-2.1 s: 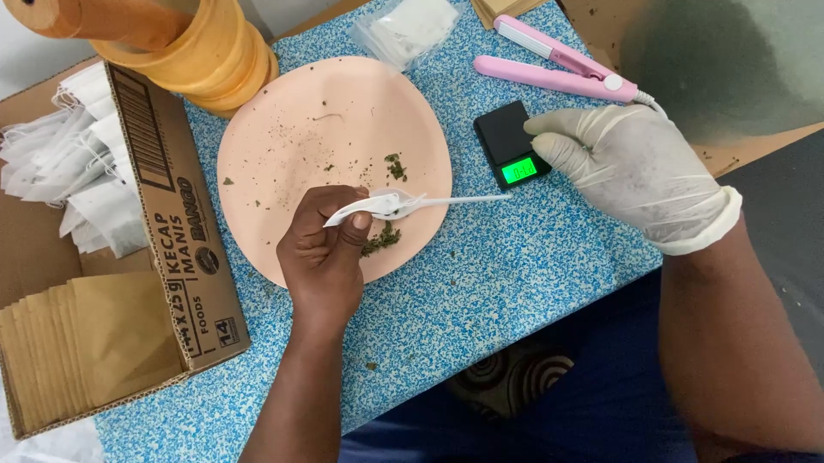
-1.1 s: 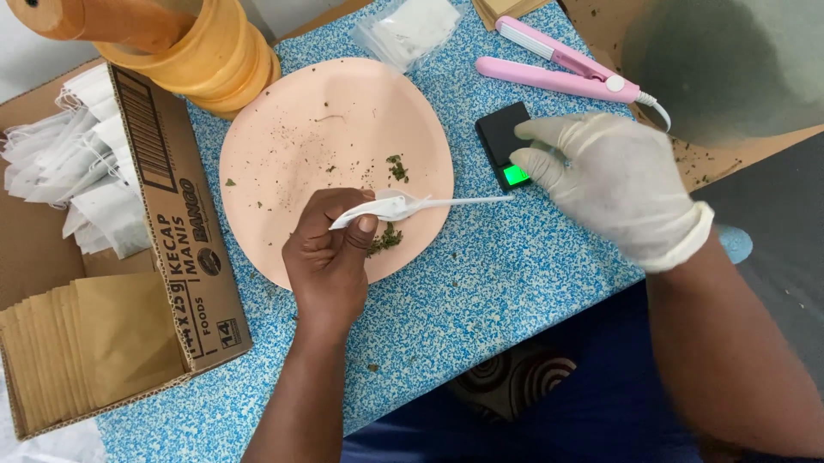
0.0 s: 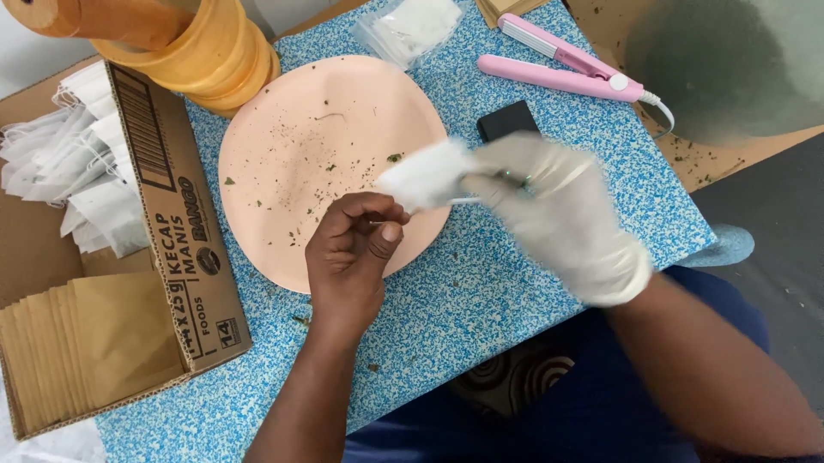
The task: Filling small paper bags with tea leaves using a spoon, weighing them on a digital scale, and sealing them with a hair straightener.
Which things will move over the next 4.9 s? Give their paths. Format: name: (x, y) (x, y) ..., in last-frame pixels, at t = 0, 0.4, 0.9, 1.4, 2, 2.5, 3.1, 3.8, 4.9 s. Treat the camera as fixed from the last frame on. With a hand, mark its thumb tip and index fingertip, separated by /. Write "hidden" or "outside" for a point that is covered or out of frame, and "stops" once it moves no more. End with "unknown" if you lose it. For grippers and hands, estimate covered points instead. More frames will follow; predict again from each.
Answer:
white paper tea bag: (427, 176) (517, 98) (509, 120) (508, 128) stops
right hand: (466, 184)/(458, 164) (539, 113)/(546, 86) (536, 123)/(534, 105) (579, 85)/(580, 69) (579, 83)/(577, 72) (578, 83)/(576, 72) (576, 83)/(577, 72) (572, 87)/(575, 77) (539, 119)/(545, 106)

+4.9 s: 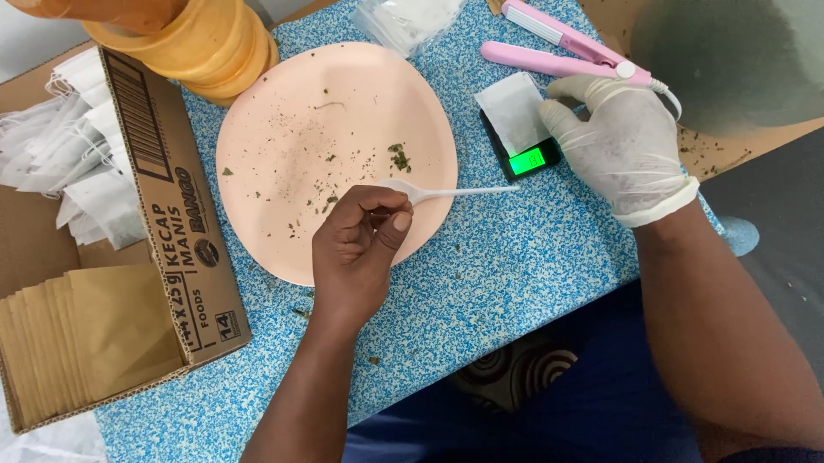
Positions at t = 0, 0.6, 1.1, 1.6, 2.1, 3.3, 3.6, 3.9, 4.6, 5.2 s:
left hand: (405, 217)/(403, 199) (407, 219)/(405, 201) (410, 219)/(410, 204) (415, 221)/(415, 207) (418, 221)/(418, 207) (421, 222)/(420, 210) (419, 222)/(421, 211) (420, 221)/(421, 211) (424, 223)/(427, 214) (425, 226)/(428, 214)
right hand: (544, 108)/(550, 95) (537, 112)/(544, 99) (534, 116)/(539, 101) stops

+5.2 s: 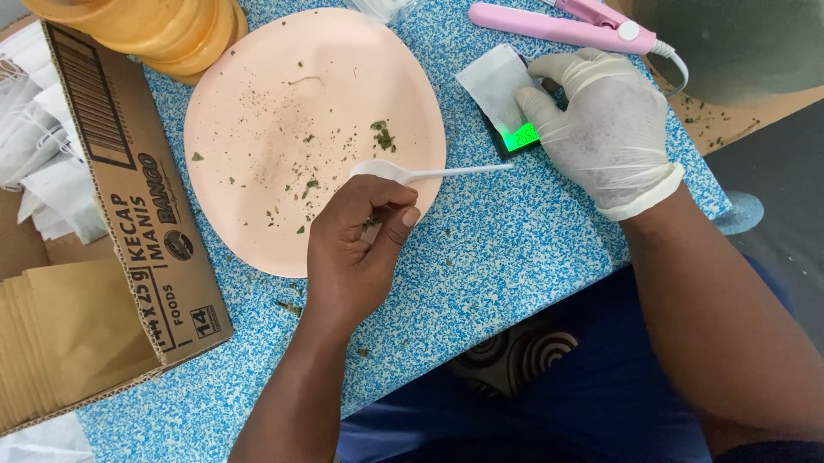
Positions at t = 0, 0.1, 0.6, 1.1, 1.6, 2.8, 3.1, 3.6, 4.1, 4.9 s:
left hand: (410, 211)/(413, 197) (410, 211)/(412, 196) (413, 211)/(413, 196) (417, 214)/(418, 200) (422, 219)/(422, 202) (433, 224)/(433, 210) (435, 227)/(434, 209) (435, 225)/(435, 209) (434, 225)/(435, 209) (421, 219)/(421, 203)
right hand: (523, 88)/(533, 67) (523, 88)/(534, 66) (522, 90)/(534, 66) (522, 90)/(533, 69) (524, 90)/(534, 65) (523, 91)/(530, 68) (523, 91)/(532, 67) (525, 91)/(533, 65) (523, 92)/(532, 65) (552, 63)/(556, 41)

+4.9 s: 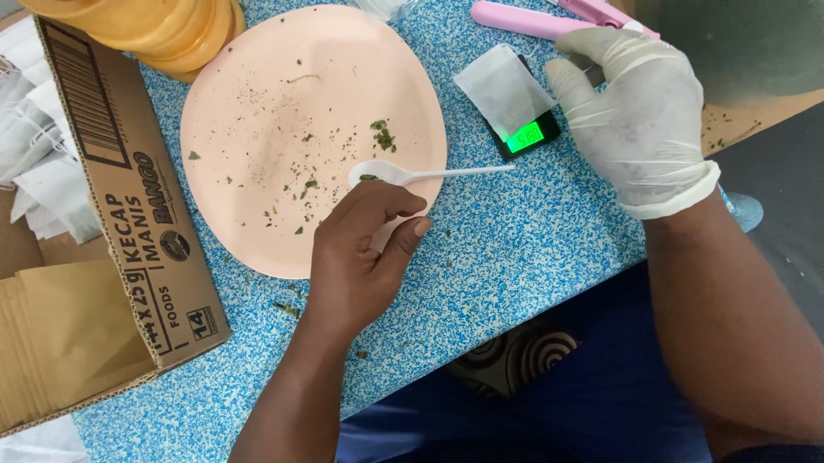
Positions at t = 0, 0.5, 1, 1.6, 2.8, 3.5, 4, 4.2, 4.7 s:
white paper tea bag: (503, 91) (503, 91) (503, 91) (503, 91) (510, 86) (363, 189) (353, 178) stops
left hand: (422, 221)/(421, 205) (413, 218)/(414, 200) (414, 215)/(414, 203) (414, 215)/(414, 203) (411, 215)/(412, 203) (368, 207)/(349, 175) (358, 198)/(339, 169) stops
right hand: (555, 64)/(559, 42) (565, 55)/(570, 27) (565, 56)/(570, 27) (552, 67)/(557, 57) (536, 98)/(536, 69) (443, 181)/(415, 156) (566, 105)/(523, 95) (564, 113)/(520, 96) (558, 114)/(518, 98)

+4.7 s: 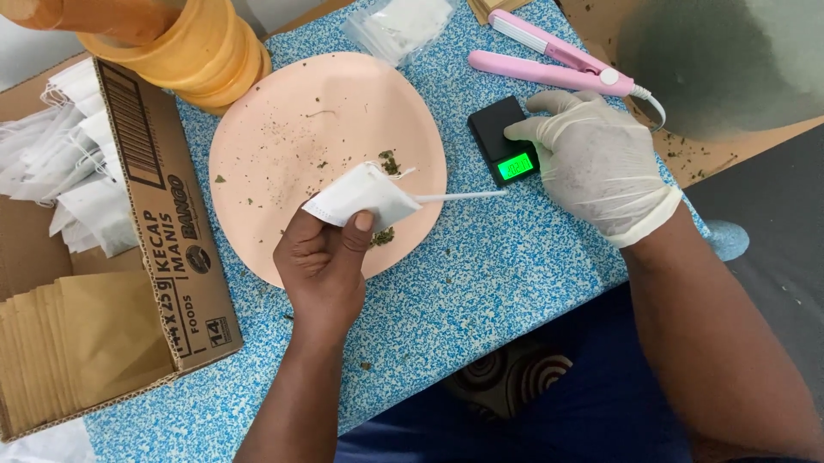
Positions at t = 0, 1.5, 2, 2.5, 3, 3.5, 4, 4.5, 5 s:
white paper tea bag: (362, 198) (387, 211) (538, 57) (502, 97) (495, 114) (498, 121) stops
left hand: (367, 217)/(350, 189) (386, 226)/(380, 206) stops
right hand: (546, 145)/(510, 132) (421, 208)/(414, 191) (547, 95)/(556, 58) (518, 126)/(523, 100) (514, 126)/(528, 90) (558, 92)/(561, 64) stops

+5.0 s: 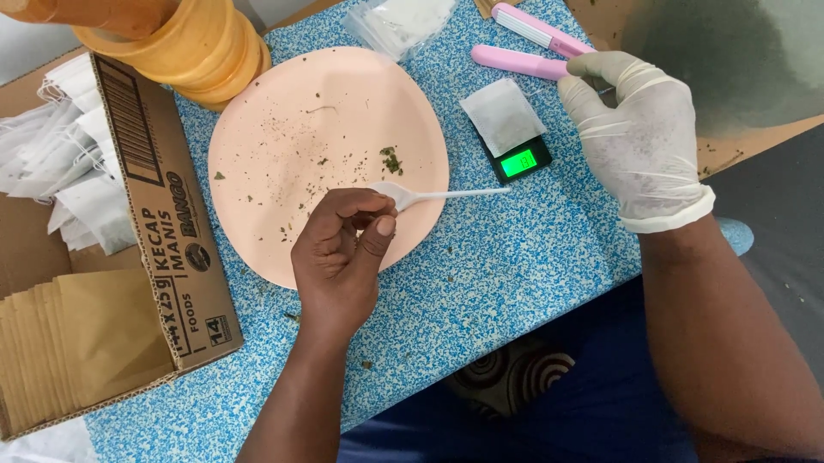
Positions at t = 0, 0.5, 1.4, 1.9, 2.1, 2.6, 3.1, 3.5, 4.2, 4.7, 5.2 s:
left hand: (387, 219)/(380, 202) (388, 220)/(384, 201) (394, 221)/(390, 206) (396, 221)/(394, 207) (397, 222)/(395, 208) (401, 222)/(400, 208) (402, 224)/(401, 211) (405, 226)/(405, 214) stops
right hand: (562, 82)/(564, 60) (560, 85)/(561, 64) (558, 87)/(557, 65) (550, 92)/(552, 67) (550, 92)/(548, 72) (536, 108)/(540, 93) (534, 110)/(538, 97) (523, 115)/(526, 103) (516, 128)/(528, 115) (524, 127)/(531, 101) (531, 114)/(530, 81)

